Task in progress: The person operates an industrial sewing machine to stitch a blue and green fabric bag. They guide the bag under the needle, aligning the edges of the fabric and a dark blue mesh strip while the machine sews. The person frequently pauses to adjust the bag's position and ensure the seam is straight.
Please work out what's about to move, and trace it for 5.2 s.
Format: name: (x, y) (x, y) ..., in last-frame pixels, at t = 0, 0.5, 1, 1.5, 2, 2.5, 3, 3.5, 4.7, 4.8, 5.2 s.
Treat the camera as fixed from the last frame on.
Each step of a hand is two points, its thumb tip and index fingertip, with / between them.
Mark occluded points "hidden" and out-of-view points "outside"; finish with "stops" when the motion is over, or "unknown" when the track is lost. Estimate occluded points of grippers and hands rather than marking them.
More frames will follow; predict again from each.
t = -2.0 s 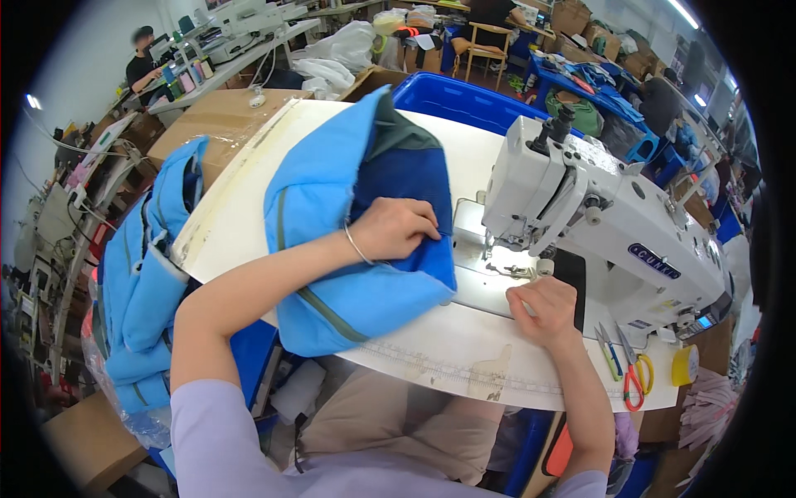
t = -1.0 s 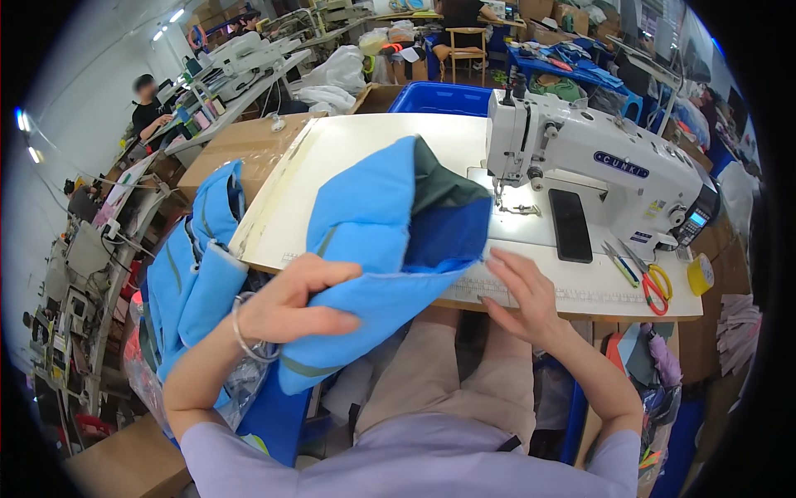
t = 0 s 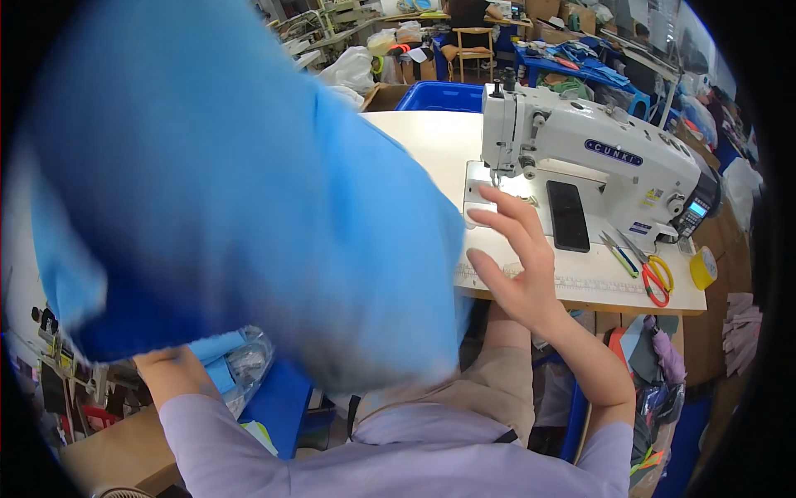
blue and green fabric bag: (249, 205) (403, 147) (395, 235) (415, 248) (413, 268) (425, 238) (420, 252) (426, 249) (433, 257) (432, 255) (438, 249)
left hand: (112, 66)/(144, 43) (221, 0)/outside (351, 147)/(361, 140) (442, 224)/(453, 200) (405, 195)/(409, 189) (350, 146)/(357, 146) (451, 187)/(457, 174) (462, 213)/(487, 193) (487, 205)/(497, 190) (487, 205)/(497, 190) (479, 212)/(476, 203)
right hand: (479, 257)/(479, 219) (474, 303)/(475, 221) (407, 260)/(408, 259) (450, 275)/(448, 249) (454, 314)/(448, 289) (450, 311)/(452, 278) (446, 307)/(445, 278) (441, 322)/(444, 299) (466, 304)/(468, 287) (466, 305)/(467, 288) (510, 256)/(510, 244)

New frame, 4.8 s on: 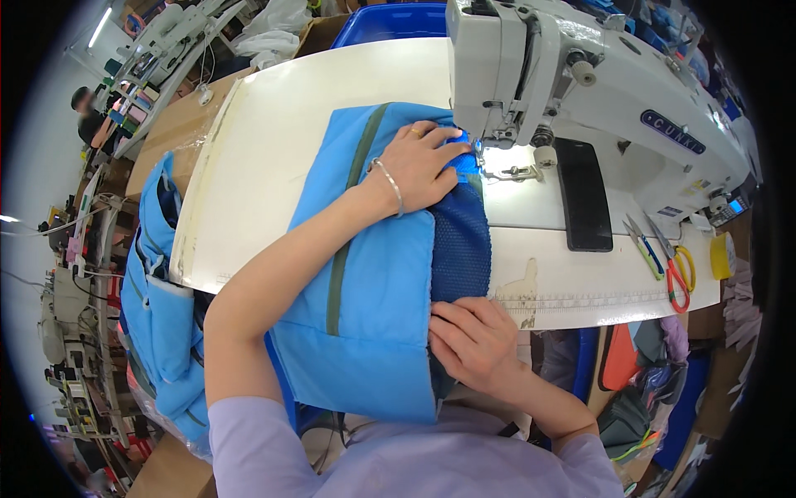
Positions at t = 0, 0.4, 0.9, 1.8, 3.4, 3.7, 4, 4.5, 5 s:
blue and green fabric bag: (377, 268) (384, 254) (393, 247) (391, 246) (393, 243) (393, 243) (393, 245) (397, 251) (390, 249)
left hand: (448, 172)/(461, 147) (438, 189)/(432, 176) (450, 197)/(445, 191) (459, 219)/(456, 232) (450, 172)/(451, 167) (452, 174)/(446, 166) (455, 173)/(451, 166) (442, 179)/(456, 171) (432, 193)/(460, 177)
right hand: (431, 336)/(431, 319) (490, 270)/(489, 253) (461, 214)/(461, 198) (463, 234)/(467, 222) (486, 288)/(485, 271) (485, 288)/(484, 272) (482, 291)/(485, 273) (466, 285)/(467, 272) (481, 280)/(477, 262)

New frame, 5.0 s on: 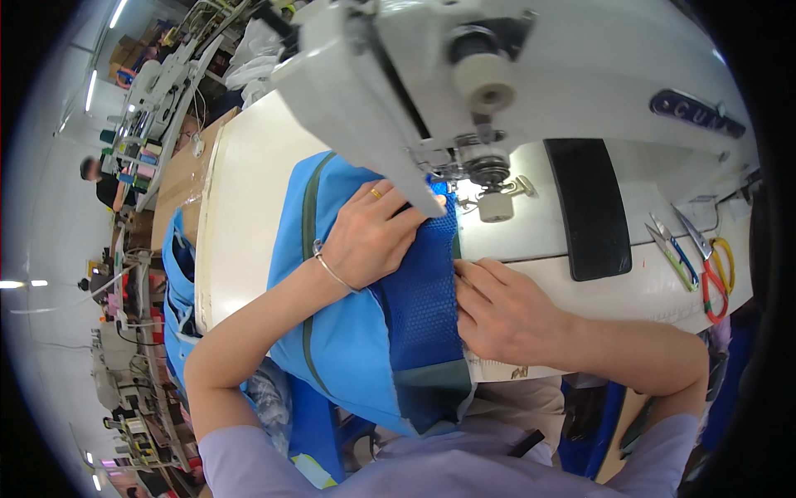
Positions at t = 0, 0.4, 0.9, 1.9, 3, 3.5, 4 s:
blue and green fabric bag: (367, 301) (368, 293) (370, 292) (374, 289) (351, 342) (352, 352) (351, 288)
left hand: (410, 227)/(436, 205) (418, 219)/(444, 198) (424, 217)/(449, 194) (422, 201)/(437, 183) (394, 273)/(438, 257) (416, 273)/(432, 268) (404, 283)/(442, 278)
right hand: (472, 319)/(467, 299) (486, 307)/(477, 284) (491, 316)/(488, 299) (485, 308)/(482, 288) (378, 450)/(401, 452) (386, 470)/(423, 460) (403, 418)/(406, 405)

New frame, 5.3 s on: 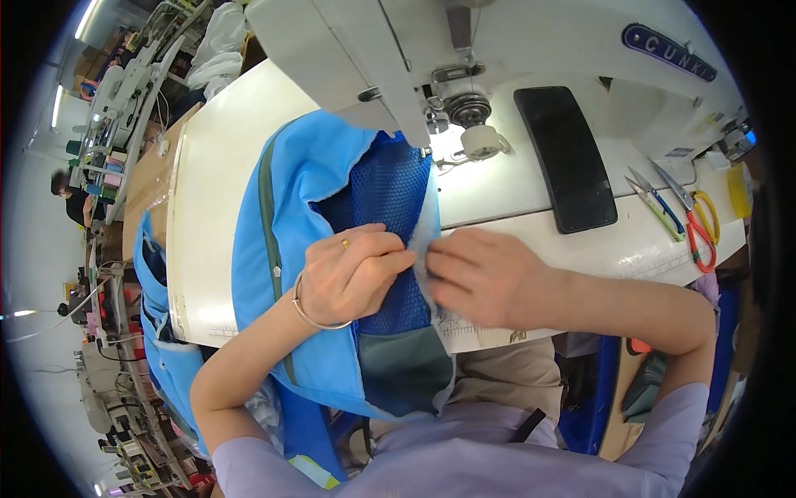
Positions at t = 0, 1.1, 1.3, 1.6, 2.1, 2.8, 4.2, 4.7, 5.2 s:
left hand: (399, 257)/(406, 250) (407, 259)/(440, 242) (408, 256)/(435, 238) (409, 256)/(433, 242) (416, 318)/(440, 306) (405, 320)/(420, 307) (414, 247)/(439, 219) (400, 188)/(420, 168) (408, 245)/(435, 214)
right hand: (449, 295)/(436, 278) (461, 307)/(458, 285) (460, 300)/(452, 284) (466, 309)/(454, 294) (474, 300)/(481, 296) (461, 318)/(449, 305) (478, 288)/(466, 277) (456, 237)/(448, 227) (458, 256)/(450, 236)

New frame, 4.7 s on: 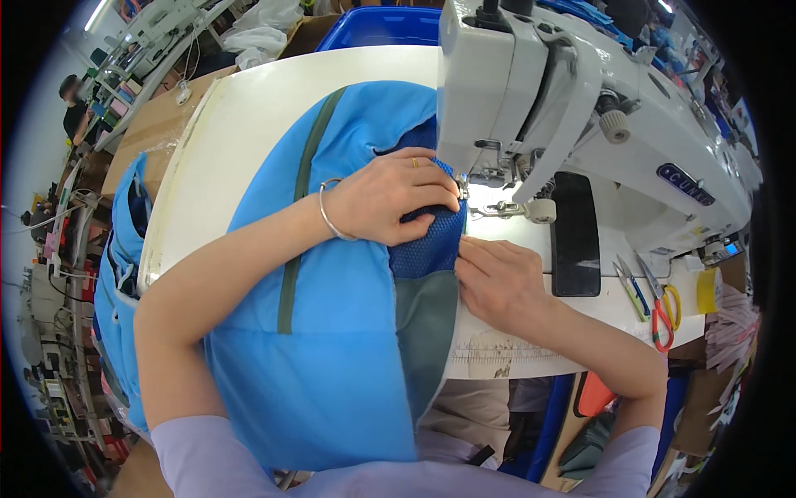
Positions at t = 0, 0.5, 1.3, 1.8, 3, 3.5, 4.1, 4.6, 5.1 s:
blue and green fabric bag: (348, 268) (341, 265) (335, 256) (344, 286) (357, 300) (347, 297) (333, 277) (332, 256) (332, 253)
left hand: (427, 220)/(453, 208) (423, 274)/(456, 253) (416, 225)/(446, 214) (399, 240)/(436, 228) (410, 207)/(400, 201) (419, 237)/(423, 225) (404, 244)/(440, 234) (411, 257)/(449, 240) (408, 246)/(444, 235)
right hand: (463, 277)/(462, 267) (462, 294)/(463, 275) (454, 269)/(463, 238) (432, 331)/(423, 312) (427, 315)/(445, 285) (442, 314)/(460, 271) (446, 316)/(457, 270) (457, 313)/(462, 278) (456, 315)/(462, 278)

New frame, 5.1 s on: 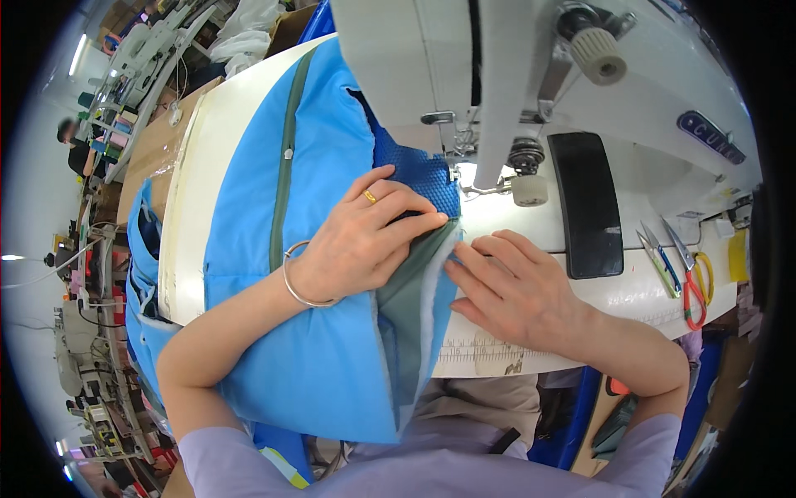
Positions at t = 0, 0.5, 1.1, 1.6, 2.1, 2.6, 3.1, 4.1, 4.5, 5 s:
blue and green fabric bag: (321, 255) (322, 259) (318, 237) (318, 229) (322, 233) (321, 234) (325, 233) (325, 245) (341, 282) (339, 283)
left hand: (402, 236)/(438, 220) (402, 237)/(442, 223) (412, 199)/(441, 188) (409, 189)/(439, 179) (417, 219)/(451, 209) (426, 212)/(453, 204) (426, 205)/(452, 199) (281, 61)/(283, 57) (272, 279)/(266, 284) (280, 294)/(274, 295)
right hand: (462, 305)/(462, 266) (460, 305)/(458, 264) (462, 293)/(458, 247) (462, 279)/(455, 236) (463, 283)/(454, 248) (469, 277)/(456, 235) (474, 274)/(460, 232) (496, 273)/(482, 237) (495, 262)/(478, 230) (488, 231)/(466, 202)

